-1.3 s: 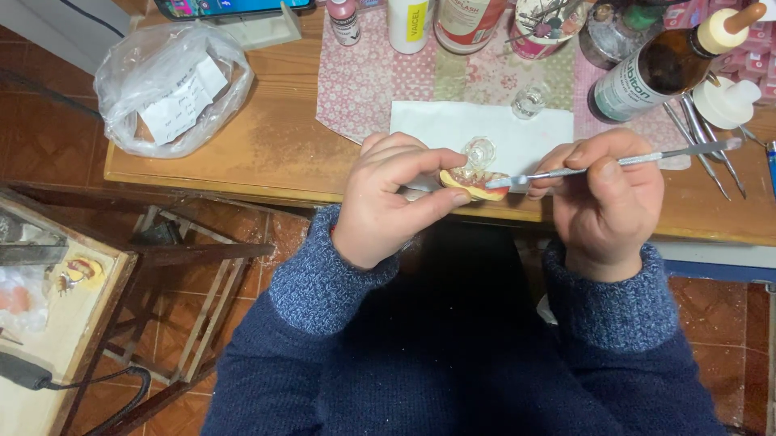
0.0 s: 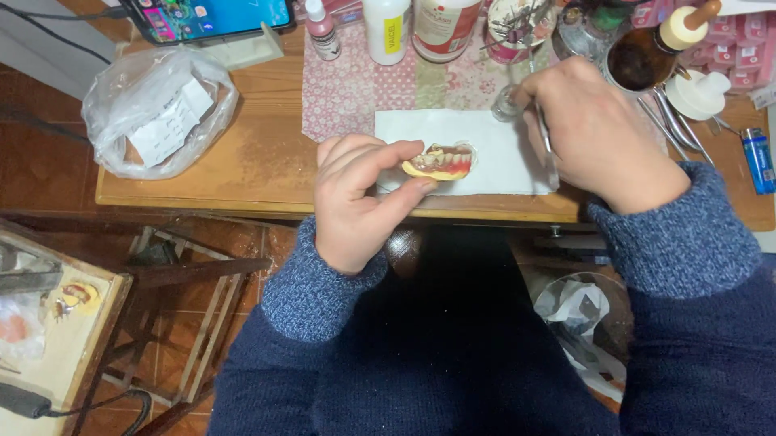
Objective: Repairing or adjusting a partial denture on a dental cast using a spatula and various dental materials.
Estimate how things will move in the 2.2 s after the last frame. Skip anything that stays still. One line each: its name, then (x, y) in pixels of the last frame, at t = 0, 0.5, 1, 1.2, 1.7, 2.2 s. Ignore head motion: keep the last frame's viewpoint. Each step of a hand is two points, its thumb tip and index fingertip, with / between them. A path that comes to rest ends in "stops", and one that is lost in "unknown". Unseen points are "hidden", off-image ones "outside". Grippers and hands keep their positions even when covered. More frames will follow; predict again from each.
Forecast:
metal dental spatula: (544, 133) (562, 166) (531, 200) (517, 205) (536, 199) (518, 200)
left hand: (427, 185)/(413, 151) (429, 195)/(409, 153) (433, 201)/(415, 161) stops
right hand: (528, 115)/(527, 94) (527, 208)/(549, 202) (495, 214)/(521, 223) (486, 221)/(505, 227) (495, 213)/(522, 224) (480, 210)/(507, 220)

